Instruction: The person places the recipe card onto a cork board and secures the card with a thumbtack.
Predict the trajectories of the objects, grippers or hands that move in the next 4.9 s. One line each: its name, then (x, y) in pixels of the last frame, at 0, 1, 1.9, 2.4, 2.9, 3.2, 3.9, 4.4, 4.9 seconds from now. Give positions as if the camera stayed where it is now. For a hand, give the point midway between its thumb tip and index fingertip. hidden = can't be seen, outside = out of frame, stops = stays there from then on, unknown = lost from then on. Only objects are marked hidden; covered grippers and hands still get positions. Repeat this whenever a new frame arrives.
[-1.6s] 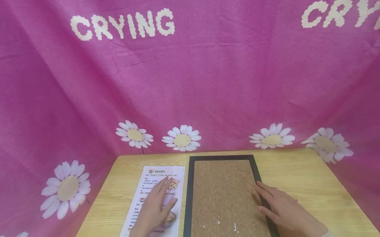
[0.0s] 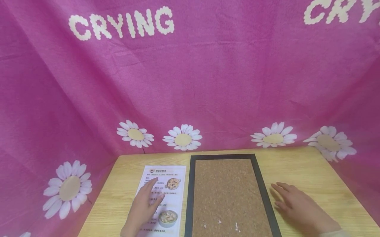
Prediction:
laminated recipe card: (156, 202) (156, 202) (156, 202) (156, 201) (155, 200) (154, 199) (154, 197) (154, 195) (151, 192)
left hand: (164, 183) (154, 187) (146, 201) (145, 203) (141, 202) (142, 201) (140, 199) (139, 197) (136, 195)
right hand: (270, 191) (281, 193) (291, 198) (294, 201) (302, 203) (297, 203) (294, 202) (295, 197) (294, 196)

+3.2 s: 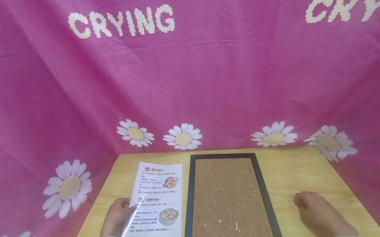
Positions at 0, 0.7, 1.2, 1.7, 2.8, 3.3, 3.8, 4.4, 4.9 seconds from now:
laminated recipe card: (154, 199) (154, 197) (154, 195) (151, 191) (182, 188) (200, 190) (213, 193) (227, 199) (229, 200)
left hand: (142, 201) (140, 198) (139, 196) (136, 194) (164, 189) (182, 191) (193, 195) (205, 200) (208, 202)
right hand: (298, 203) (295, 202) (295, 197) (294, 195) (292, 194) (289, 191) (279, 182) (266, 169) (251, 161)

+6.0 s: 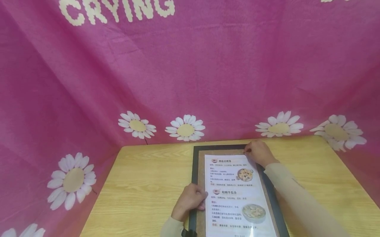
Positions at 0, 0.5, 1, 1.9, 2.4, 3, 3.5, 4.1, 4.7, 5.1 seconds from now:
left hand: (208, 193) (205, 191) (198, 184) stops
right hand: (245, 151) (246, 151) (247, 151) (247, 151) (247, 155) (251, 157) (271, 168) (290, 187) (291, 188) (285, 183)

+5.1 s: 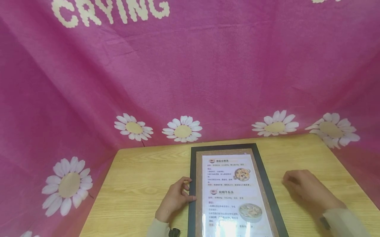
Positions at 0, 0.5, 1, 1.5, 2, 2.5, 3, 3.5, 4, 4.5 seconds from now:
right hand: (282, 181) (266, 168) (243, 157) (224, 152) (213, 152) (209, 152) (210, 152) (212, 152) (212, 152) (231, 148)

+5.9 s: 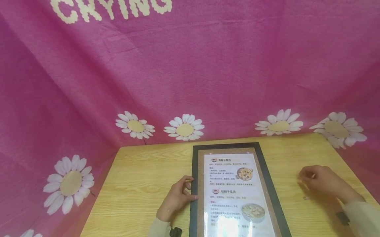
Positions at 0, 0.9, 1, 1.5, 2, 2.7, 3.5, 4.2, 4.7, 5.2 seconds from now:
right hand: (297, 175) (301, 194) (301, 195) (306, 197) (295, 197) (263, 214) (260, 236) (261, 232) outside (263, 231)

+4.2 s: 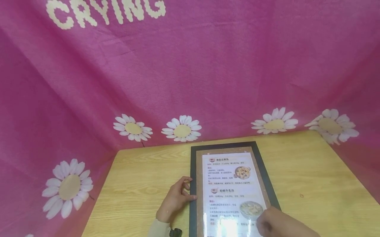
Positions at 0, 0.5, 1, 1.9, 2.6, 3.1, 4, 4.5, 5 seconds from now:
right hand: (260, 230) (265, 236) (261, 228) (300, 187) (302, 193) (293, 194) (285, 189) (266, 183) (260, 182)

